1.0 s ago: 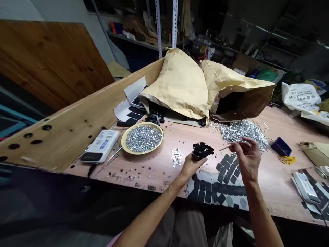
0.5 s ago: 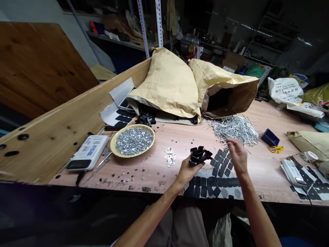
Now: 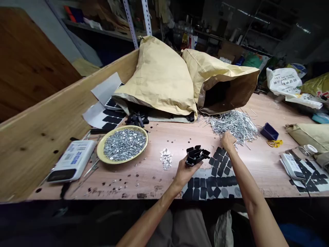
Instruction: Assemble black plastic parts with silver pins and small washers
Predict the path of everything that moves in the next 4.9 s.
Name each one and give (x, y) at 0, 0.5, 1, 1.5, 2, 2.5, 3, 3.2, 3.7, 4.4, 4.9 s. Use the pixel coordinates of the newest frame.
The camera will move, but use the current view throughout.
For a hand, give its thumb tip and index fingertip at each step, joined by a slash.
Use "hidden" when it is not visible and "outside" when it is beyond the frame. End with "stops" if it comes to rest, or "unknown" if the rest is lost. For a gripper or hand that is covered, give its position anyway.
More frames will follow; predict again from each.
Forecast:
bunch of black plastic parts: (196, 156) (201, 158) (205, 159) (197, 153) (197, 153) (203, 152) (204, 149) (202, 146) (200, 146) (200, 148) (202, 150)
silver pin: hidden (229, 139) (211, 141) (194, 144) (197, 143) (199, 141) hidden hidden hidden hidden hidden
silver pin: hidden hidden hidden (212, 126) (198, 157) hidden hidden hidden hidden hidden hidden
left hand: (201, 161)/(200, 155) (198, 164)/(201, 155) (203, 166)/(206, 155) (199, 162)/(199, 154) (200, 163)/(200, 151) (207, 160)/(204, 150) (207, 154)/(205, 150) (205, 153)/(204, 146) (205, 148)/(203, 142) (206, 156)/(206, 138) (208, 153)/(207, 140)
right hand: (223, 136)/(224, 135) (223, 142)/(226, 128) (215, 145)/(211, 143) (212, 133)/(209, 133) (203, 152)/(205, 149) (204, 155)/(196, 153) (203, 149)/(202, 146) (202, 148)/(201, 144) (204, 146)/(199, 138) (197, 153)/(196, 148) (197, 153)/(198, 151)

